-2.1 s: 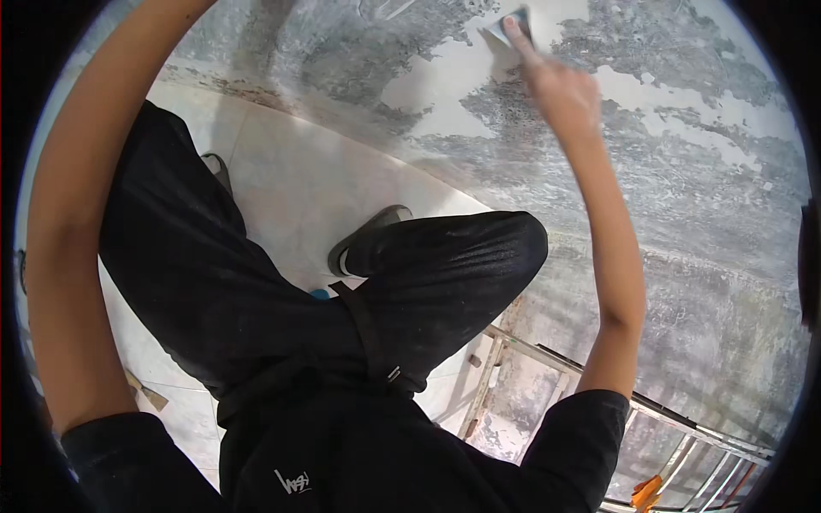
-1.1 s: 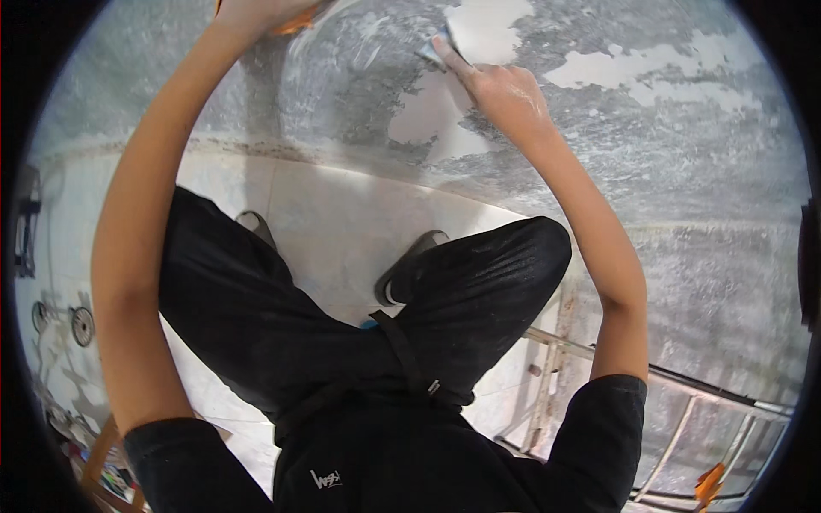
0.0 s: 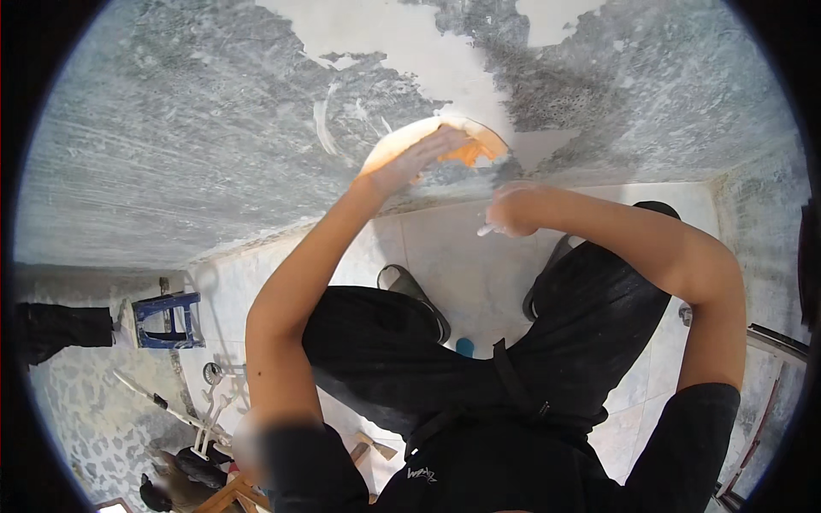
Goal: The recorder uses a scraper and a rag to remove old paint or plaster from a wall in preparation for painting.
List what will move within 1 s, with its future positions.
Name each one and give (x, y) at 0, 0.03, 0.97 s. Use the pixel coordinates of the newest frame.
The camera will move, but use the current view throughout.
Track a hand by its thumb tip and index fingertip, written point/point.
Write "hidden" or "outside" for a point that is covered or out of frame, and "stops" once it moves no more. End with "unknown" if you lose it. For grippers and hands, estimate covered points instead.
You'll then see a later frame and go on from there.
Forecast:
small blue and white scraper: (489, 227) (491, 226) (507, 123)
right hand: (512, 226)/(507, 221) (514, 227)/(507, 222) (523, 136)/(514, 129)

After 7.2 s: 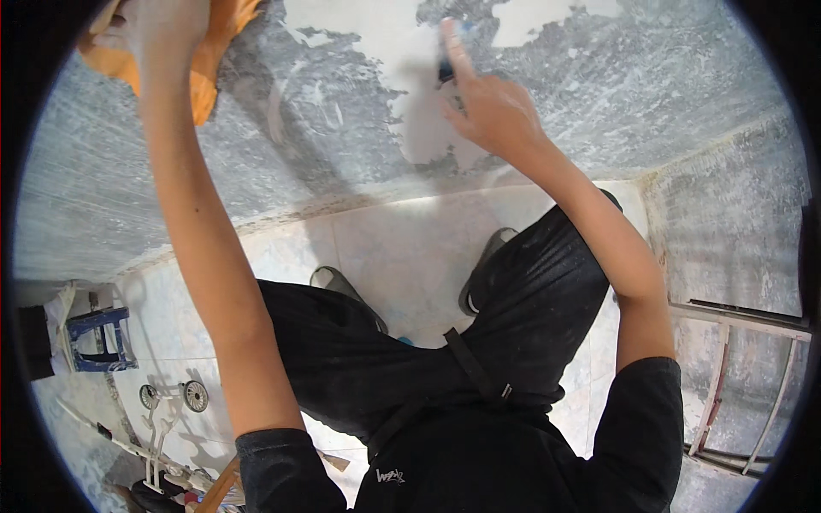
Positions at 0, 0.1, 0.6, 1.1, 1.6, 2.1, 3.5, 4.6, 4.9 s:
orange rag: hidden (172, 43) (171, 19) (174, 4) outside outside (139, 26) outside outside
small blue and white scraper: (452, 49) (479, 30) (511, 19) (511, 19) (511, 19) (524, 16) (518, 46) hidden hidden
right hand: (451, 99)/(445, 28) (459, 78)/(479, 10) (470, 61)/(521, 11) (474, 65)/(520, 15) (477, 67)/(520, 12) (483, 70)/(520, 9) (509, 83)/(512, 22) unknown

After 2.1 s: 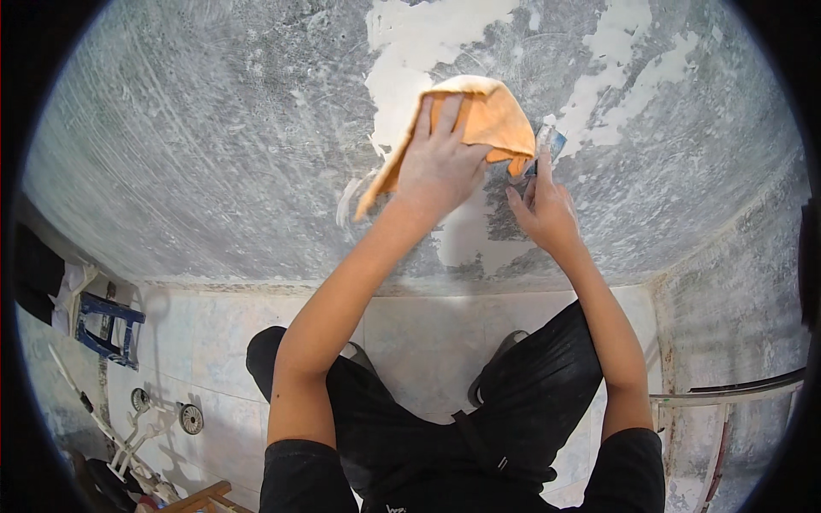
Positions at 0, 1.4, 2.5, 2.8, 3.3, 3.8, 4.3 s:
orange rag: (462, 126) (253, 83) (358, 71) (359, 73) (344, 82) (316, 88) (264, 150)
small blue and white scraper: (548, 146) (541, 173) outside outside (490, 10) (480, 136) (480, 107)
left hand: (483, 158)/(468, 148) (296, 31)/(276, 25) (427, 69)/(412, 38) (435, 68)/(413, 41) (426, 61)/(400, 29) (399, 43)/(374, 10) (340, 27)/outside
right hand: (512, 194)/(546, 139) (531, 205)/(538, 153) (498, 38)/(464, 6) (503, 26)/outside (495, 37)/(468, 7) (496, 145)/(487, 119) (484, 135)/(466, 98)

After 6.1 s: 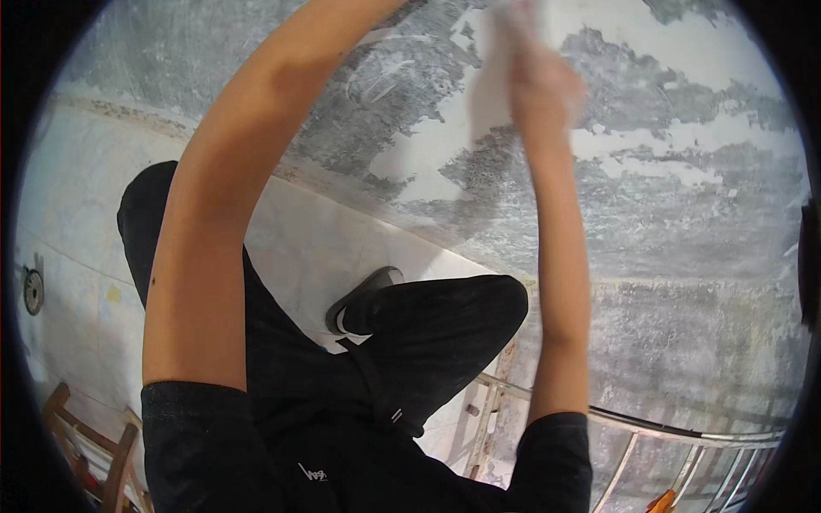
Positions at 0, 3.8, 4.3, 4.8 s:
right hand: (516, 42)/(505, 4) (490, 41)/(491, 5) (499, 53)/(490, 4) (623, 88)/(615, 64)

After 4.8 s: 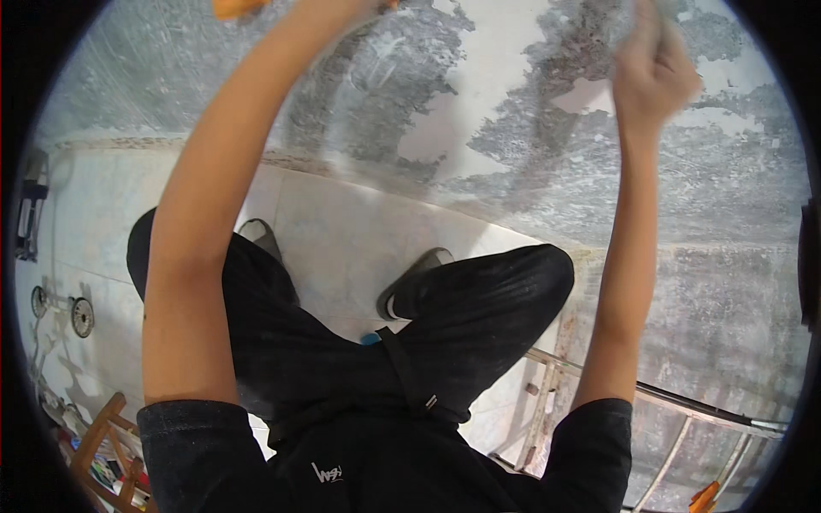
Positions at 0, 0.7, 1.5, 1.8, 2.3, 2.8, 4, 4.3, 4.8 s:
orange rag: (241, 6) outside hidden outside outside outside outside outside outside
small blue and white scraper: hidden (523, 36) (389, 137) (385, 148) (385, 146) (399, 141) (409, 146) (420, 171) (423, 169)
left hand: outside outside outside (421, 13)/outside outside outside outside outside unknown
right hand: (637, 19)/outside (517, 62)/(516, 42) (410, 155)/(392, 138) (403, 165)/(393, 153) (403, 165)/(394, 155) (416, 164)/(399, 142) (421, 164)/(417, 156) (430, 183)/(427, 176) (428, 182)/(436, 177)

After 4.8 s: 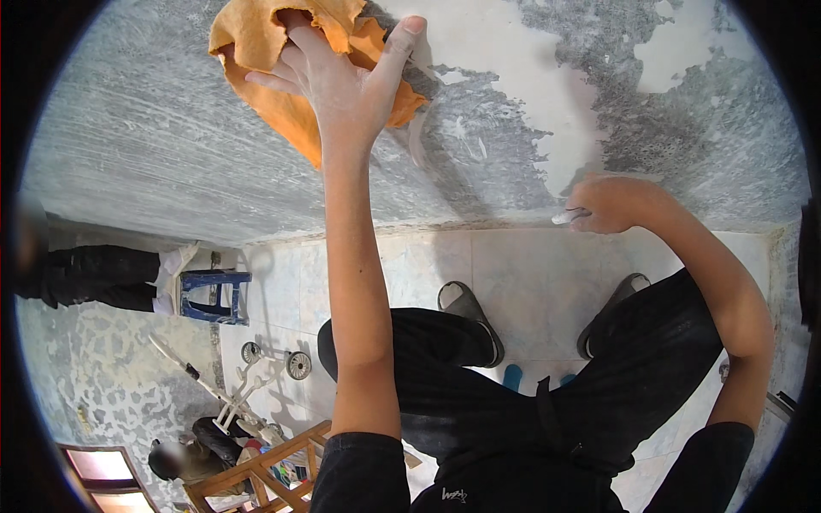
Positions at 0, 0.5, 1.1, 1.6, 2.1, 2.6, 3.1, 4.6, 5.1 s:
orange rag: (305, 67) (304, 66) (305, 66) (306, 66) (308, 81) (309, 74) (319, 62) (290, 58) (587, 102)
small blue and white scraper: (570, 215) (569, 215) (570, 211) (570, 212) (581, 215) (601, 213) (605, 215) (598, 228) (590, 246)
left hand: (435, 38)/(279, 15) (432, 51)/(277, 25) (421, 63)/(298, 19) (437, 63)/(296, 19) (418, 22)/(274, 24) outside (480, 19)/(384, 15) outside/(326, 6) (590, 125)/(598, 105)
right hand: (578, 228)/(586, 218) (577, 226)/(589, 218) (574, 224)/(591, 214) (575, 225)/(590, 215) (583, 227)/(587, 214) (599, 227)/(605, 217) (603, 227)/(609, 218) (594, 239)/(612, 237) (582, 254)/(604, 255)

